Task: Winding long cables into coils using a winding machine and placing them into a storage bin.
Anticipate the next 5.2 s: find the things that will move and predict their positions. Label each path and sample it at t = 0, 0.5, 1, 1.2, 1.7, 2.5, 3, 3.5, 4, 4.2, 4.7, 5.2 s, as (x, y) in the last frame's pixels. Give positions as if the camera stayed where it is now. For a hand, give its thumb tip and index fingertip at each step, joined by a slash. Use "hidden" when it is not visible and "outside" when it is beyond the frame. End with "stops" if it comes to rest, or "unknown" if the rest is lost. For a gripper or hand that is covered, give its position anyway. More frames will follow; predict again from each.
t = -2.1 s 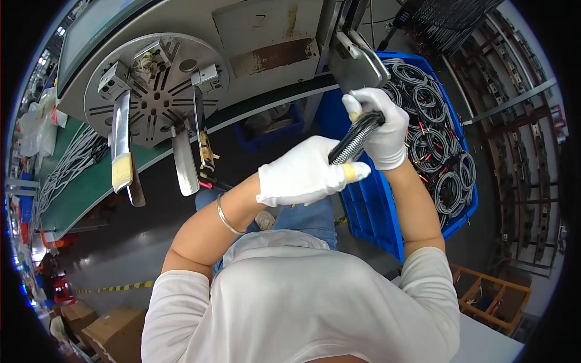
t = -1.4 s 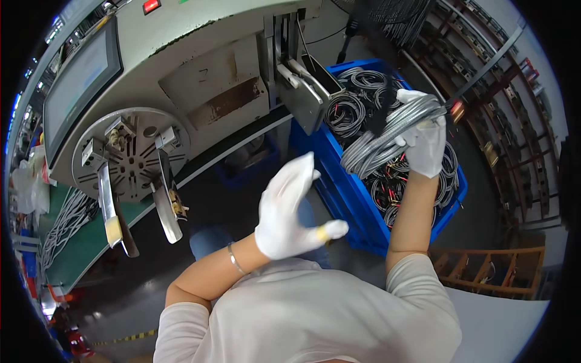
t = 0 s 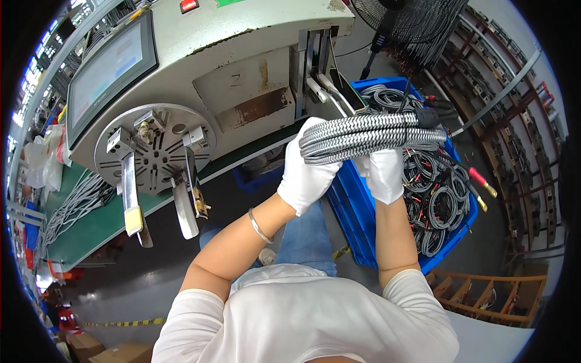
grey braided cable: (370, 136) (340, 62) (333, 55) (332, 55) (368, 195) (342, 194) (335, 195) (386, 107) hidden hidden hidden hidden
grey braided cable: hidden hidden hidden hidden hidden hidden hidden hidden hidden hidden (74, 175) (45, 184)
left hand: (341, 154)/(336, 143) (316, 73)/(308, 72) (308, 71)/(303, 69) (307, 66)/(303, 66) (337, 232)/(334, 209) (333, 204)/(335, 200) (323, 213)/(327, 217) (228, 237)/(233, 236) (104, 221)/(89, 216) (101, 200)/(89, 188) (77, 174)/(79, 174) (30, 141)/(33, 143)
right hand: (362, 137)/(357, 133) (340, 59)/(338, 62) (336, 56)/(334, 60) (335, 54)/(335, 58) (417, 206)/(411, 216) (365, 195)/(363, 208) (354, 190)/(352, 206) (405, 114)/(403, 108) (358, 200)/(355, 200) (360, 213)/(357, 215) (361, 218)/(358, 218) (348, 210)/(346, 210)

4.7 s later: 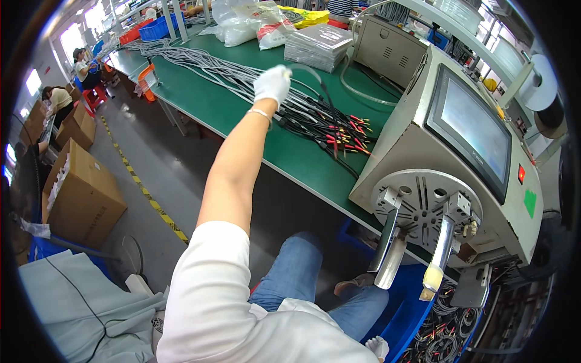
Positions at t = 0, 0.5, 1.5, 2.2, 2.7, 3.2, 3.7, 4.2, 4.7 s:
grey braided cable: (283, 70) (279, 40) hidden (422, 193) (359, 192) (374, 196) (413, 226) (415, 241) (416, 243)
left hand: (289, 74)/(286, 75) outside/(318, 2) (423, 279)/(433, 277) (442, 210)/(443, 201) (317, 184)/(315, 181) (339, 188)/(339, 183) (338, 202)/(342, 195) (353, 228)/(358, 217) (355, 235)/(365, 223)
right hand: (379, 338)/(376, 336) (382, 327)/(379, 325) (461, 337)/(459, 332) (450, 239)/(456, 241) (453, 235)/(456, 239) (472, 276)/(469, 272) (462, 307)/(456, 305) stops

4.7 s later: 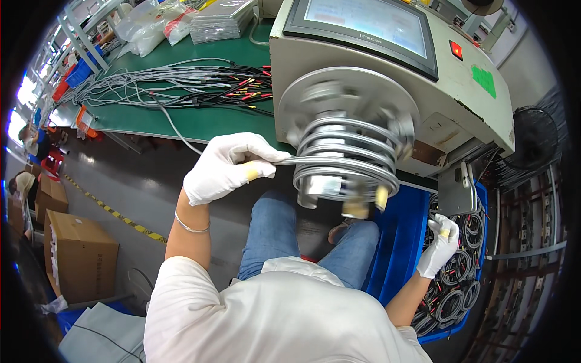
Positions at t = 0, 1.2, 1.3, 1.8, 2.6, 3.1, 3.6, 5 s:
grey braided cable: (345, 156) (341, 186) (331, 242) (375, 262) (397, 245) (412, 264) (448, 292) (470, 187)
left hand: (270, 170)/(275, 155) (314, 184)/(282, 143) (307, 214)/(297, 172) (367, 261)/(366, 248) (391, 248)/(385, 244) (416, 241)/(405, 241) (456, 267)/(444, 274) (460, 172)/(459, 161)
right hand: (448, 219)/(441, 218) (357, 207)/(391, 157) (351, 255)/(367, 225) (384, 267)/(389, 261) (406, 242)/(412, 248) (435, 241)/(436, 237) (467, 242)/(467, 234) (490, 173)/(488, 167)

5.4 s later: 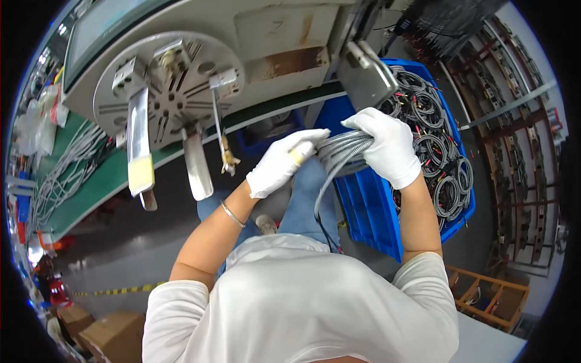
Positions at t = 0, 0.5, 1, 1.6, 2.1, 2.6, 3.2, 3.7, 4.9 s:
grey braided cable: (346, 152) (326, 161) (325, 176) (329, 164) (338, 170) (437, 134) (401, 81) (373, 25) (436, 130)
left hand: (317, 154)/(320, 131) (315, 165)/(309, 142) (317, 187)/(304, 178) (323, 174)/(314, 181) (343, 177)/(329, 180) (400, 200)/(404, 145) (398, 95)/(391, 96) (348, 30)/(344, 32) (260, 216)/(253, 204)
right hand: (359, 136)/(350, 123) (339, 156)/(338, 145) (325, 159)/(331, 160) (334, 154)/(342, 151) (353, 152)/(348, 139) (457, 137)/(455, 117) (439, 81)/(424, 73) (382, 21)/(375, 25) (437, 127)/(443, 120)

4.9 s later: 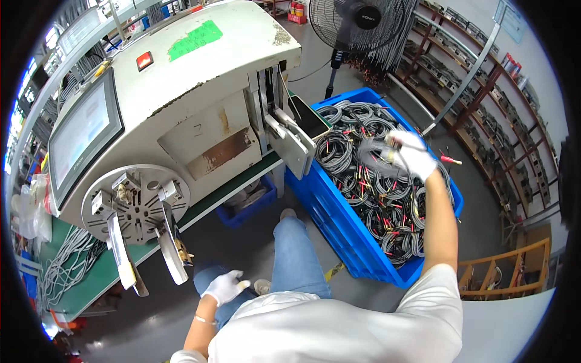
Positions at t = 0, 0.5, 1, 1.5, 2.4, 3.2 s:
grey braided cable: (385, 156) (376, 135) hidden hidden hidden hidden
grey braided cable: hidden hidden hidden (83, 263) hidden (85, 248)
left hand: (248, 283)/(240, 273) (209, 299)/(207, 298) (118, 308)/(108, 308) (86, 259)/(86, 257) unknown
right hand: (384, 153)/(388, 143) (361, 163)/(366, 147) (324, 221)/(321, 211) (316, 228)/(312, 225) (297, 198)/(293, 195) (198, 199)/(190, 188)

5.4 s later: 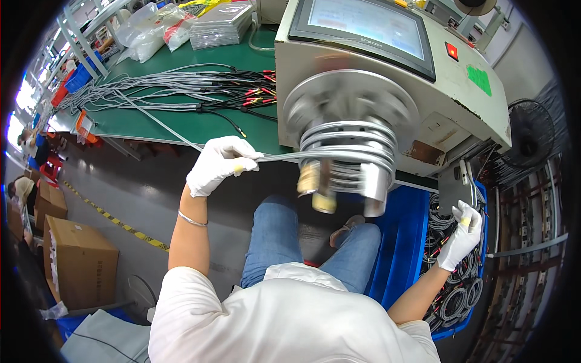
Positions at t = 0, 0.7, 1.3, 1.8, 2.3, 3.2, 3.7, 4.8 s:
grey braided cable: (345, 152) (347, 162) (350, 153) (337, 250) (388, 250) (414, 269) (465, 280) (479, 161)
left hand: (251, 165)/(252, 156) (268, 175)/(273, 159) (330, 183)/(295, 116) (314, 243)/(320, 225) (374, 269)/(372, 264) (420, 250)/(412, 253) (452, 241)/(456, 222) (470, 162)/(464, 153)
right hand: (469, 208)/(464, 205) (461, 190)/(456, 187) (368, 173)/(414, 114) (358, 255)/(370, 230) (397, 239)/(402, 233) (425, 251)/(434, 224) (488, 220)/(481, 219) (469, 164)/(470, 161)

